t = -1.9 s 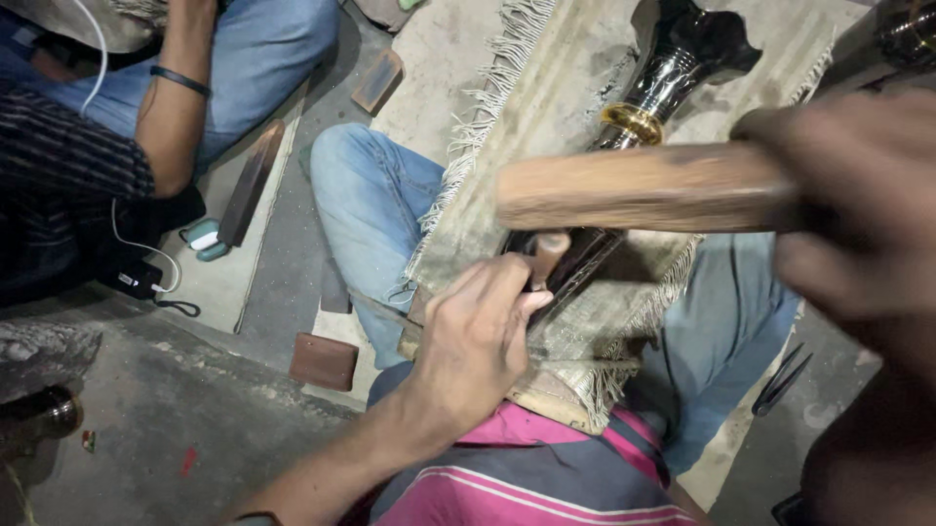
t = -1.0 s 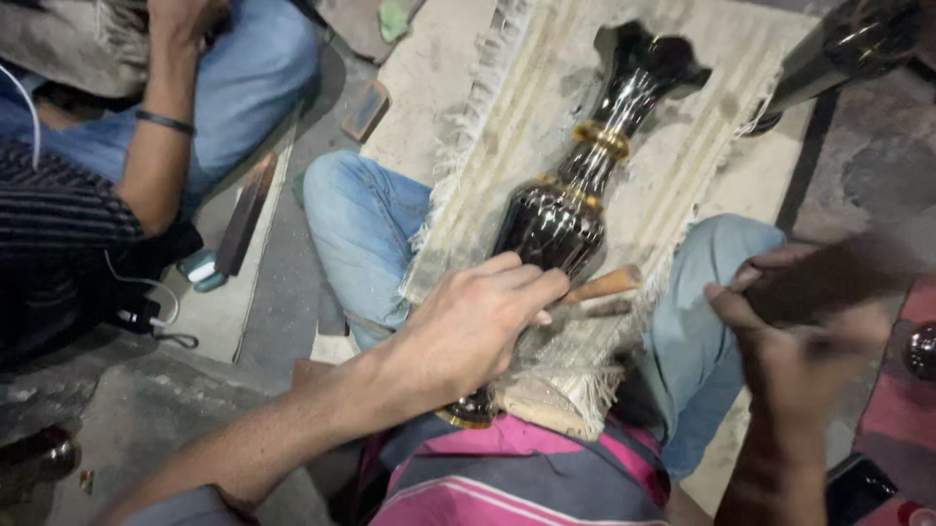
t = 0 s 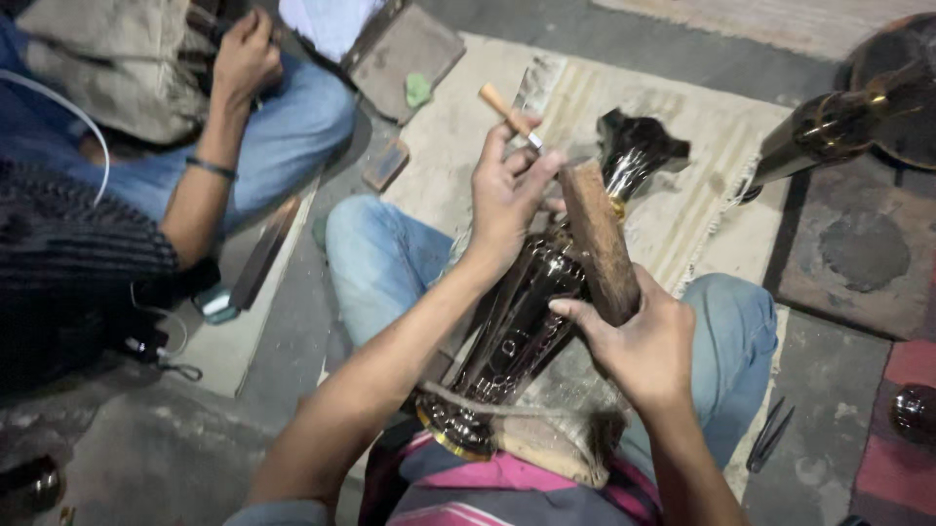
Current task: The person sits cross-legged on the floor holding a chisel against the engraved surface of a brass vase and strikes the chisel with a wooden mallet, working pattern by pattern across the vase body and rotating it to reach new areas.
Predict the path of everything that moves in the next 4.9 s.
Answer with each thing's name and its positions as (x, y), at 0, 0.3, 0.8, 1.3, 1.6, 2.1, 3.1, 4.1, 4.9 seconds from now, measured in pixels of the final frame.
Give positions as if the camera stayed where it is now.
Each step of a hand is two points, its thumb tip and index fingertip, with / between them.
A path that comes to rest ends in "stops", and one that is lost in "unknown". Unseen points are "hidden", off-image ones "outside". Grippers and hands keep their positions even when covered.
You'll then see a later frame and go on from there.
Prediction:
wooden-handled chisel: (519, 124) (507, 124) (453, 289) (447, 317) (447, 324) (458, 335) (466, 327) (533, 321) (610, 370)
wooden mallet stick: (601, 245) (561, 240) (700, 298) (542, 213) (448, 236) (444, 262) (474, 246) (668, 182) (799, 408)
left hand: (559, 149)/(538, 111) (555, 143)/(532, 103) (485, 318)/(467, 293) (489, 334)/(466, 320) (490, 337)/(464, 324) (503, 344)/(470, 329) (506, 344)/(480, 323) (523, 354)/(519, 331) (539, 371)/(595, 361)
right hand: (560, 303)/(606, 271) (542, 292)/(597, 261) (612, 311)/(643, 281) (602, 251)/(579, 170) (527, 227)/(474, 171) (502, 240)/(438, 175) (565, 253)/(527, 188) (707, 286)/(640, 197) (709, 395)/(742, 384)

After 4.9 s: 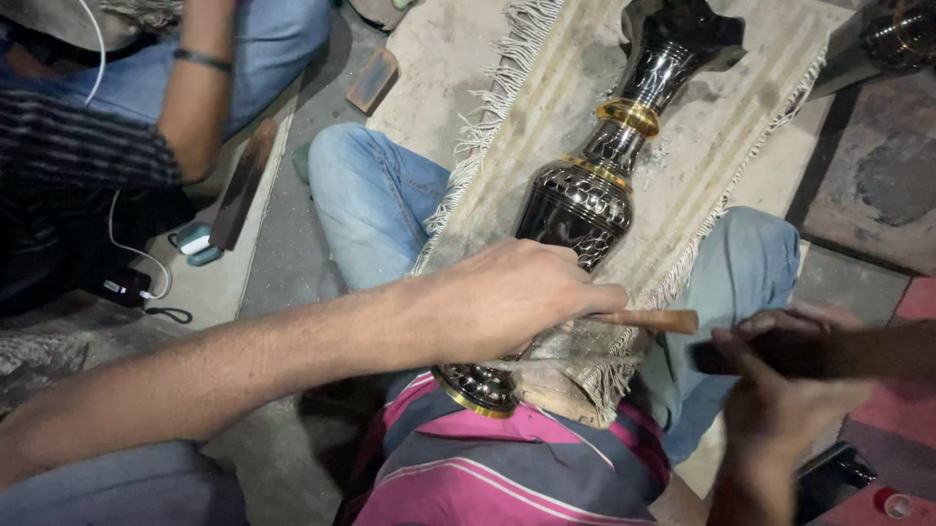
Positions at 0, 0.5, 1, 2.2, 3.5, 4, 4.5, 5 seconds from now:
wooden-handled chisel: (632, 319) (629, 356) (571, 268) (560, 258) (474, 285) (555, 253) (608, 335) (600, 317)
wooden mallet stick: (826, 354) (748, 387) (776, 309) (708, 188) (553, 192) (807, 285) (825, 377) (861, 337)
left hand: (552, 319)/(615, 309) (570, 333)/(617, 343) (548, 302)/(565, 255) (540, 293)/(548, 252) (513, 304)/(491, 292) (532, 296)/(550, 254) (542, 323)/(590, 311) (541, 313)/(583, 292)
right hand: (727, 339)/(766, 327) (713, 349)/(762, 350) (704, 327)/(750, 305) (732, 226)/(747, 182) (630, 226)/(618, 167) (634, 305)/(675, 265) (734, 345)/(782, 339) (748, 321)/(782, 323)

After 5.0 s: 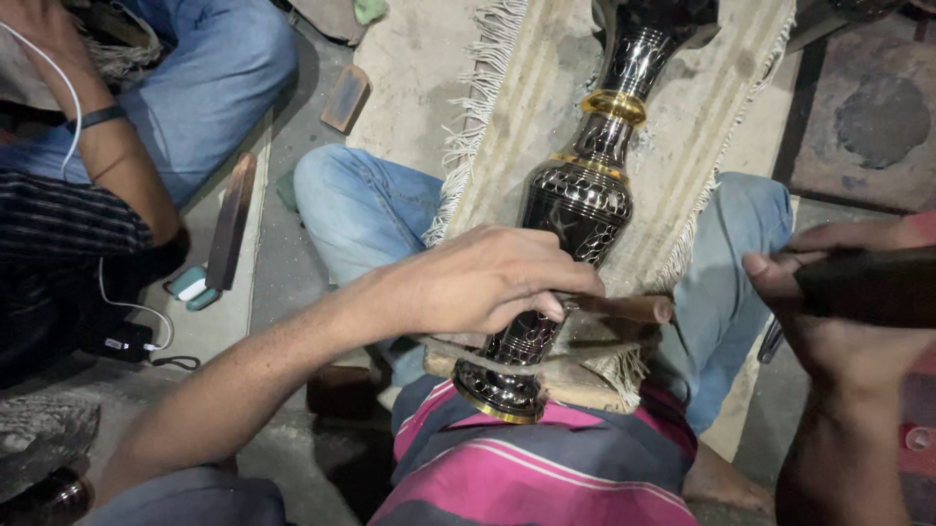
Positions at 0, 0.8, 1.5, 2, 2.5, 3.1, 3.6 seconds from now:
wooden-handled chisel: (614, 307) (574, 269) (502, 244) (481, 250) (465, 245) (448, 240) (483, 251)
wooden mallet stick: (870, 288) (854, 168) (619, 110) (531, 116) (340, 207) outside (470, 128)
left hand: (555, 311)/(594, 285) (545, 296)/(557, 263) (518, 283)/(513, 270) (514, 282)/(500, 270) (468, 274)/(455, 256) (484, 273)/(469, 249) (515, 293)/(498, 259)
right hand: (757, 287)/(791, 284) (744, 250)/(762, 189) (687, 166)/(677, 107) (629, 150)/(591, 90) (408, 167)/(314, 95) (457, 139)/(397, 80) (575, 151)/(501, 50)

